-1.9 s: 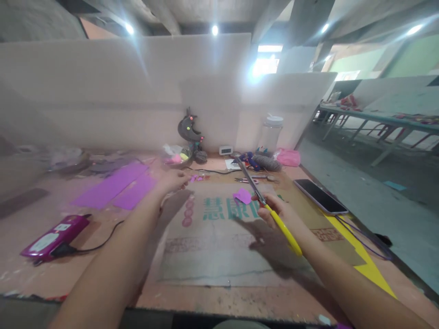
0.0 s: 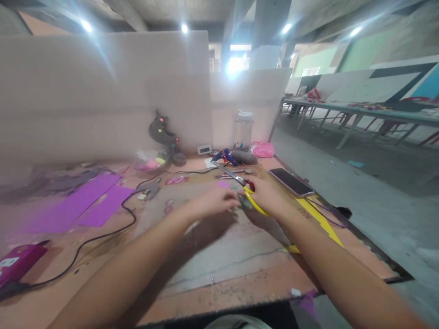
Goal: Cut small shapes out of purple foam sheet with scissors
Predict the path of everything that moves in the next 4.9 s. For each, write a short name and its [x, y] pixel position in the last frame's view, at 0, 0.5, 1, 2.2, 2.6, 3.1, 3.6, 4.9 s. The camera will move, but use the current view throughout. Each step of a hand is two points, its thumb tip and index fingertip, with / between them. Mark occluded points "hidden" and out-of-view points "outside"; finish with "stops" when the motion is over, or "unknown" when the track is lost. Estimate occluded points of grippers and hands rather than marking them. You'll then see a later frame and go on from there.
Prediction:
scissors with yellow and red handles: [245, 187] [242, 191] [255, 177] hidden [223, 192] [225, 193] [225, 193] hidden
small purple foam piece: [224, 186] [225, 188] [226, 189] [189, 154] [190, 163] [193, 164] [193, 165] [190, 167]
left hand: [250, 222]/[249, 219] [221, 192]/[224, 188] [218, 194]/[223, 187] [189, 157]/[187, 164] [194, 162]/[191, 169] [196, 165]/[194, 171] [194, 165]/[192, 172] [193, 167]/[188, 173]
right hand: [238, 192]/[239, 182] [235, 196]/[236, 187] [241, 178]/[243, 174] unknown

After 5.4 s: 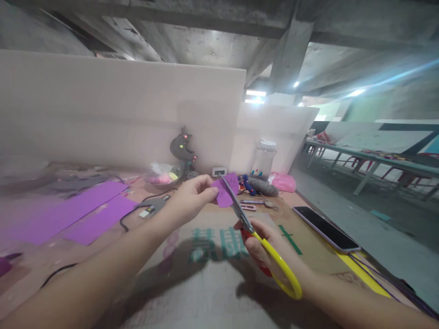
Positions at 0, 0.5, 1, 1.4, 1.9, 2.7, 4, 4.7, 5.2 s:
scissors with yellow and red handles: [253, 232] [254, 219] [257, 209] [257, 213] [258, 226] [255, 234] [256, 236] [253, 237] [252, 237]
small purple foam piece: [225, 190] [214, 189] [227, 202] [236, 218] [224, 190] [231, 200] [231, 201] [225, 203] [225, 201]
left hand: [219, 190]/[213, 194] [215, 186]/[208, 192] [227, 199]/[222, 206] [235, 216]/[229, 223] [224, 193]/[222, 202] [232, 203]/[226, 212] [231, 201]/[225, 216] [225, 197]/[220, 214] [221, 196]/[214, 210]
right hand: [243, 238]/[235, 232] [249, 210]/[243, 221] [242, 213]/[244, 206] [238, 221]/[240, 206] [253, 230]/[245, 227] [251, 239]/[239, 234] [250, 241]/[238, 234] [245, 243]/[237, 235] [242, 243]/[236, 236]

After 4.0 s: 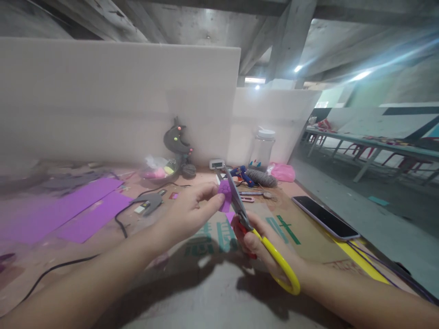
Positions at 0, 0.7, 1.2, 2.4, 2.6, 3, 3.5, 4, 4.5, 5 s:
left hand: [224, 195]/[219, 210] [217, 191]/[213, 208] [213, 190]/[208, 205] [213, 190]/[208, 204] [220, 195]/[213, 211] [222, 189]/[215, 201] [226, 197]/[223, 209] [222, 190]/[218, 208] stops
right hand: [244, 235]/[234, 227] [239, 238]/[232, 229] [236, 237]/[231, 230] [236, 238]/[232, 231] [241, 237]/[232, 229] [243, 238]/[235, 234] [246, 238]/[235, 234] [245, 238]/[233, 232] [247, 239]/[232, 233] [244, 237]/[232, 233]

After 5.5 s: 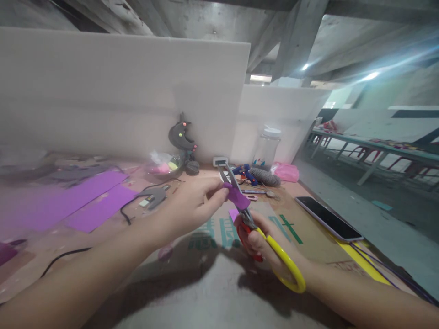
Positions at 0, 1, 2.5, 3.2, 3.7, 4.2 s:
scissors with yellow and red handles: [254, 228] [254, 227] [254, 226] [255, 226] [256, 225] [251, 213]
small purple foam piece: [236, 196] [231, 195] [223, 186] [228, 195] [229, 195] [221, 191]
left hand: [227, 190]/[224, 204] [224, 186]/[220, 197] [226, 180]/[219, 193] [228, 192]/[223, 204] [228, 191]/[222, 204] [223, 187]/[218, 197]
right hand: [248, 235]/[238, 228] [248, 236]/[238, 229] [247, 234]/[237, 227] [254, 236]/[238, 225] [253, 235]/[237, 225] [245, 218]/[237, 218]

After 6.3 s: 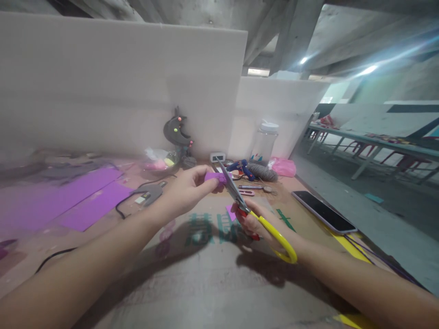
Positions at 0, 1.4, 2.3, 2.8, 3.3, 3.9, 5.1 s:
small purple foam piece: [215, 180] [213, 179] [227, 183] [229, 184] [228, 190] [224, 190] [220, 188]
left hand: [221, 178]/[218, 187] [219, 178]/[216, 187] [227, 188]/[228, 199] [229, 188]/[230, 199] [229, 188]/[225, 199] [227, 182]/[223, 197] [223, 180]/[217, 195]

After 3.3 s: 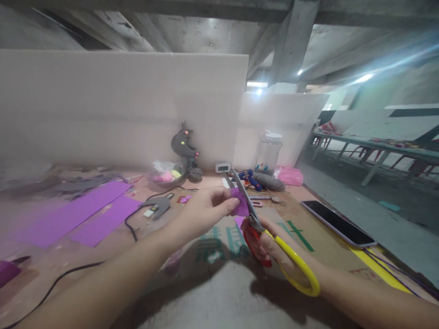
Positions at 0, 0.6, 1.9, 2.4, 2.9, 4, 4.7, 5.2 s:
small purple foam piece: [239, 202] [235, 202] [231, 201] [233, 203] [234, 205] [230, 195] [227, 193] [226, 191]
left hand: [240, 200]/[236, 211] [238, 195]/[234, 210] [233, 193]/[228, 208] [235, 196]/[231, 211] [236, 196]/[233, 211] [234, 194]/[229, 204] [229, 191]/[226, 199] [235, 195]/[232, 202]

